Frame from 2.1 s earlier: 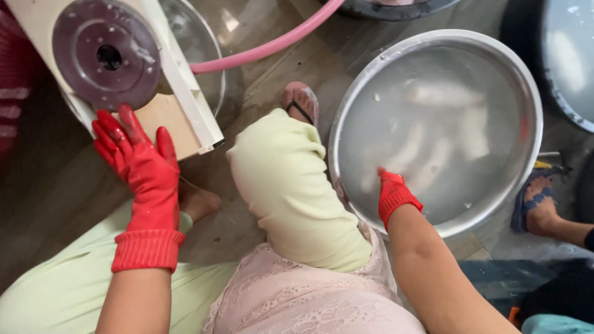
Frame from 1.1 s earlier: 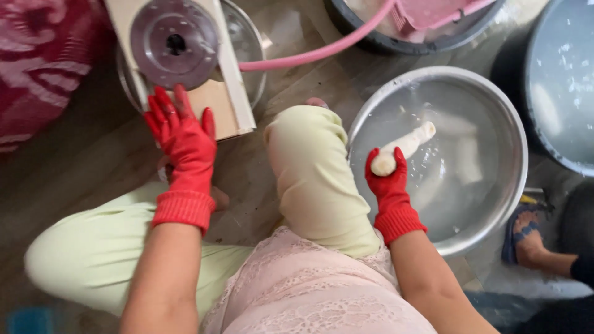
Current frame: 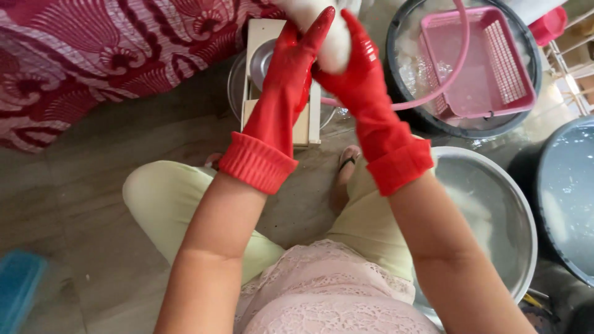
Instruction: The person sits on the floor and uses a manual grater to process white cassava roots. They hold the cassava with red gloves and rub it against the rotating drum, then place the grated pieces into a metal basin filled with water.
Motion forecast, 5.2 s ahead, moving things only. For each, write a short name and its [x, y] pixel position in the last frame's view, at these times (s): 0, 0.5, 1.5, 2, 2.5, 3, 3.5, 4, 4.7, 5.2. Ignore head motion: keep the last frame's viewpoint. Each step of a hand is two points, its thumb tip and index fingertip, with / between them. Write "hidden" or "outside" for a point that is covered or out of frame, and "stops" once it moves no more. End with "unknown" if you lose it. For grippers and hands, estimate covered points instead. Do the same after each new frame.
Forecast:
long peeled white cassava root: [325, 26] [270, 85] [269, 119] [280, 110] [286, 90] [281, 97] [279, 108] [278, 113] [276, 106] [277, 102]
left hand: [324, 15]/[320, 5] [280, 76]/[270, 56] [267, 153]/[240, 127] [284, 145]/[273, 105] [285, 125]/[277, 87] [281, 132]/[276, 97] [280, 142]/[276, 107] [279, 150]/[271, 115] [277, 140]/[269, 108] [274, 135]/[269, 102]
right hand: [314, 71]/[347, 11] [301, 119]/[306, 98] [303, 107]/[309, 86] [294, 111]/[301, 97] [294, 105]/[296, 96] stops

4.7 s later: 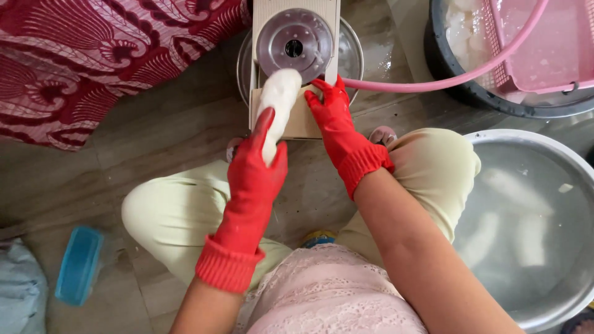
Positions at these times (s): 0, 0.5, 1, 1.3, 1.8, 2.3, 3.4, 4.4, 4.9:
long peeled white cassava root: [278, 108] [276, 104] [277, 106] [272, 123] [271, 128] stops
left hand: [281, 145]/[268, 113] [277, 141]/[266, 107] [279, 144]/[267, 111] [276, 159]/[263, 124] stops

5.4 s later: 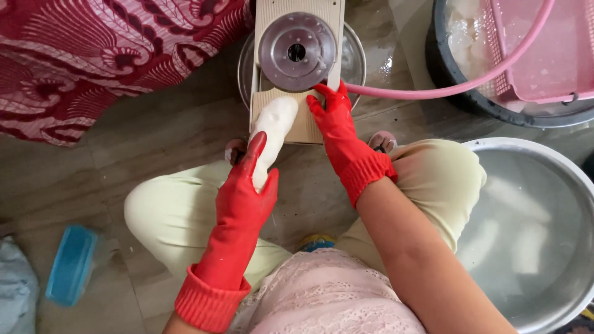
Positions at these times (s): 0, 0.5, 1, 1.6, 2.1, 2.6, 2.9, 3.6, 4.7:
long peeled white cassava root: [272, 135] [272, 138] [275, 135] [274, 134] [276, 129] [275, 131] [281, 99] [273, 128] [273, 127]
left hand: [274, 169]/[262, 133] [274, 167]/[263, 132] [279, 163]/[266, 127] [278, 165]/[265, 130] [279, 164]/[267, 127] [277, 164]/[264, 128] [286, 131]/[271, 94] [276, 156]/[263, 119] [275, 159]/[261, 123]

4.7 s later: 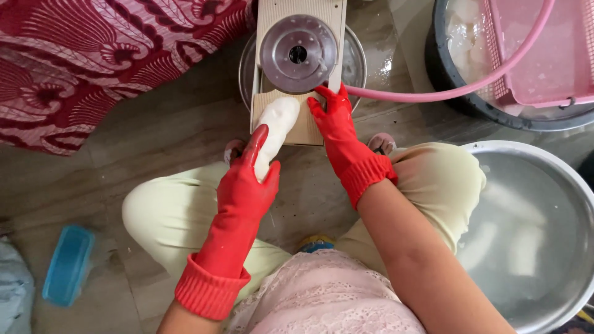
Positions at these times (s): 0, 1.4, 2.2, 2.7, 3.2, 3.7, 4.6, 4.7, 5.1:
long peeled white cassava root: [275, 131] [277, 96] [277, 128] [277, 128] [275, 129] [276, 124] [279, 94] [276, 99] [277, 80]
left hand: [277, 162]/[263, 126] [281, 127]/[266, 91] [279, 159]/[265, 121] [279, 158]/[266, 120] [278, 157]/[264, 120] [279, 149]/[264, 112] [282, 121]/[268, 84] [279, 129]/[266, 93] [281, 106]/[262, 72]

